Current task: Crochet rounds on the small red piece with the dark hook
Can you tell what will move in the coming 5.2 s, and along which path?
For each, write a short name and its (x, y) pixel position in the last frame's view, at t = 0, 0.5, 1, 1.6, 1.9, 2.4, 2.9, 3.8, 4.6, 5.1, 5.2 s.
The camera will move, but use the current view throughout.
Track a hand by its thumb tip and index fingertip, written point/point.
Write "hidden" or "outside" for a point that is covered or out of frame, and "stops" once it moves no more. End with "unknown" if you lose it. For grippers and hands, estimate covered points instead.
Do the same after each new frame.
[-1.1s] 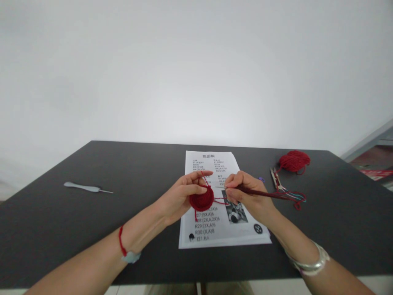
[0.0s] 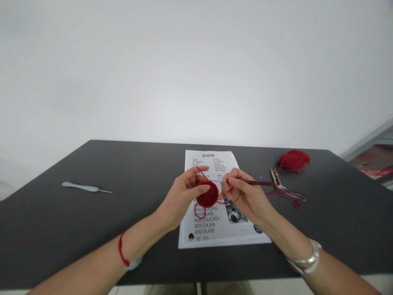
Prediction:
dark wooden crochet hook: (246, 183) (248, 184) (255, 191) (251, 199) (250, 199) (248, 189) (242, 186) (244, 204) (243, 212) (244, 204) (244, 211)
left hand: (212, 186)/(209, 170) (212, 185)/(209, 170) (212, 185)/(210, 170) (212, 185)/(209, 169) (212, 186)/(208, 167) (212, 186)/(207, 165) (213, 187)/(208, 166) (216, 188)/(206, 164) (215, 186)/(200, 160) stops
right hand: (229, 179)/(232, 181) (231, 181)/(236, 185) (227, 188)/(234, 190) (225, 195)/(228, 199) (226, 193)/(226, 197) (225, 187)/(230, 187) (223, 182)/(227, 185) (220, 192)/(223, 191) (220, 195)/(219, 195) stops

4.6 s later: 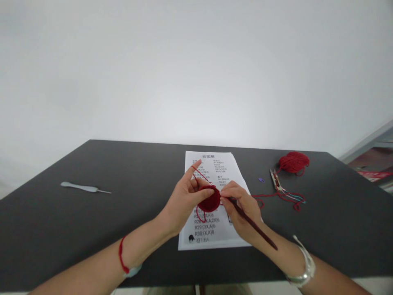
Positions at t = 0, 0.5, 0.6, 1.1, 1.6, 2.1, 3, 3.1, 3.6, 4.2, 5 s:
small red crochet piece: (209, 199) (208, 199) (207, 198) (207, 198) (206, 198) (208, 201) (201, 197) (200, 198) (198, 202) (207, 197) (207, 197)
dark wooden crochet hook: (244, 216) (245, 208) (246, 216) (245, 222) (234, 229) (241, 215) (251, 197) (251, 199) (253, 195) (241, 189) (249, 200)
left hand: (217, 190)/(201, 162) (214, 189)/(200, 160) (213, 189)/(201, 161) (213, 188)/(200, 160) (212, 187)/(198, 160) (215, 193)/(202, 162) (211, 190)/(205, 164) (210, 192)/(205, 164) (209, 197)/(211, 169) (214, 191)/(208, 166) (213, 188)/(203, 163)
right hand: (221, 199)/(220, 200) (222, 198)/(223, 198) (221, 200)/(223, 201) (221, 202)/(222, 209) (219, 206)/(212, 209) (220, 200)/(221, 201) (227, 195)/(232, 195) (226, 195)/(232, 196) (230, 197)/(236, 196) (225, 185)/(231, 189) (224, 193)/(233, 195)

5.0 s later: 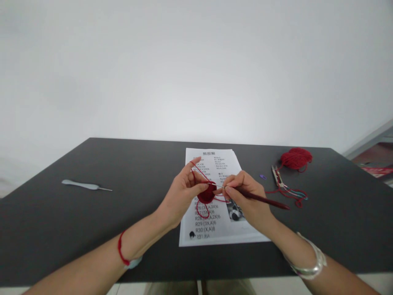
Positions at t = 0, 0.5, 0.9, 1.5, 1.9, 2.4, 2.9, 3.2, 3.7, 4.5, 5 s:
small red crochet piece: (206, 193) (207, 192) (207, 192) (206, 192) (206, 192) (206, 192) (207, 192) (206, 191) (208, 196) (204, 188) (202, 186)
dark wooden crochet hook: (249, 195) (247, 204) (246, 207) (247, 204) (245, 207) (243, 213) (242, 211) (244, 202) (239, 204) (243, 190) (238, 215)
left hand: (212, 184)/(202, 159) (212, 184)/(198, 158) (211, 182)/(198, 159) (210, 182)/(198, 158) (210, 183)/(199, 158) (210, 183)/(199, 160) (210, 183)/(201, 161) (211, 183)/(200, 161) (216, 188)/(205, 163) (205, 182)/(194, 153) (202, 180)/(201, 157)
right hand: (224, 188)/(232, 191) (223, 192)/(227, 196) (222, 193)/(225, 197) (223, 191)/(228, 196) (223, 193)/(228, 197) (220, 196)/(222, 201) (220, 195)/(222, 200) (220, 193)/(224, 196) (217, 194)/(219, 196) (223, 182)/(229, 189) (220, 197)/(222, 206)

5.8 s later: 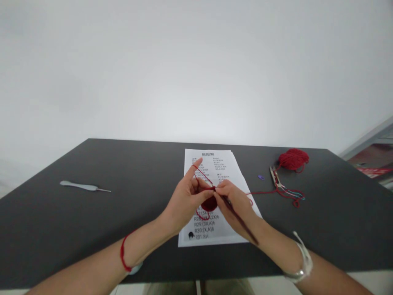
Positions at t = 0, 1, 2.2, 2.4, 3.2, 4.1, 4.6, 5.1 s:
small red crochet piece: (209, 200) (199, 199) (206, 195) (205, 195) (207, 199) (204, 190) (203, 189) (206, 193)
dark wooden crochet hook: (233, 212) (249, 188) (250, 193) (251, 199) (234, 213) (246, 197) (241, 210) (245, 187)
left hand: (216, 190)/(201, 160) (208, 193)/(211, 168) (213, 187)/(207, 164) (211, 186)/(205, 163) (215, 191)/(207, 166) (205, 184)/(203, 159) (205, 184)/(206, 162) (211, 186)/(207, 164)
right hand: (215, 194)/(217, 198) (229, 192)/(234, 189) (226, 187)/(233, 191) (224, 190)/(231, 194) (215, 198)/(215, 201) (221, 189)/(225, 194) (220, 197)/(221, 205) (225, 184)/(231, 189)

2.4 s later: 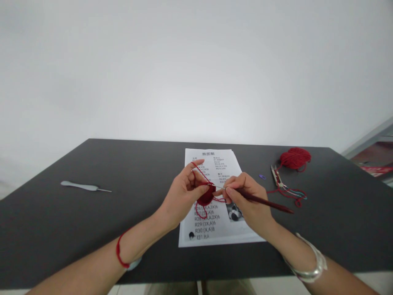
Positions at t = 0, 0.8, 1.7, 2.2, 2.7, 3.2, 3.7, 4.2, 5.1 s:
dark wooden crochet hook: (252, 197) (235, 212) (247, 196) (242, 210) (246, 186) (244, 191) (246, 184) (250, 186) (242, 183)
right hand: (225, 189)/(232, 193) (216, 197)/(215, 200) (222, 188)/(226, 193) (220, 196)/(221, 204) (225, 183)/(231, 187) (222, 183)/(226, 187) (228, 180)/(234, 187) (228, 183)/(235, 187) (224, 182)/(229, 185)

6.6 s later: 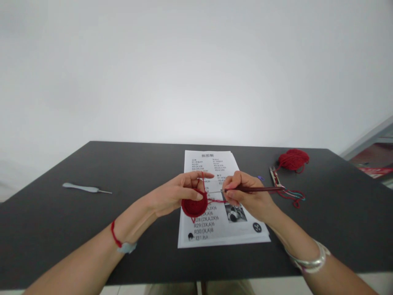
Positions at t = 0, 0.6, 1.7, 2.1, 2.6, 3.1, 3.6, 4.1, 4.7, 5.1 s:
small red crochet piece: (195, 203) (206, 194) (206, 192) (205, 191) (204, 189) (206, 198) (205, 192) (202, 188) (206, 195) (207, 199)
dark wooden crochet hook: (247, 189) (241, 184) (244, 207) (240, 211) (240, 202) (232, 210) (242, 210) (238, 212) (242, 189) (237, 212)
left hand: (206, 199)/(214, 179) (213, 188)/(211, 170) (208, 185)/(204, 168) (206, 184)/(205, 170) (204, 184)/(206, 176) (214, 190)/(208, 170) (207, 184)/(204, 165) (201, 183)/(206, 166) (212, 188)/(209, 167) (212, 189)/(211, 169)
right hand: (226, 194)/(232, 191) (223, 180)/(228, 184) (220, 192)/(221, 198) (218, 193)/(218, 198) (218, 192)/(220, 196) (214, 198)/(211, 202) (217, 193)/(219, 198) (218, 200)/(217, 208) (219, 185)/(223, 188) (216, 196)/(217, 199)

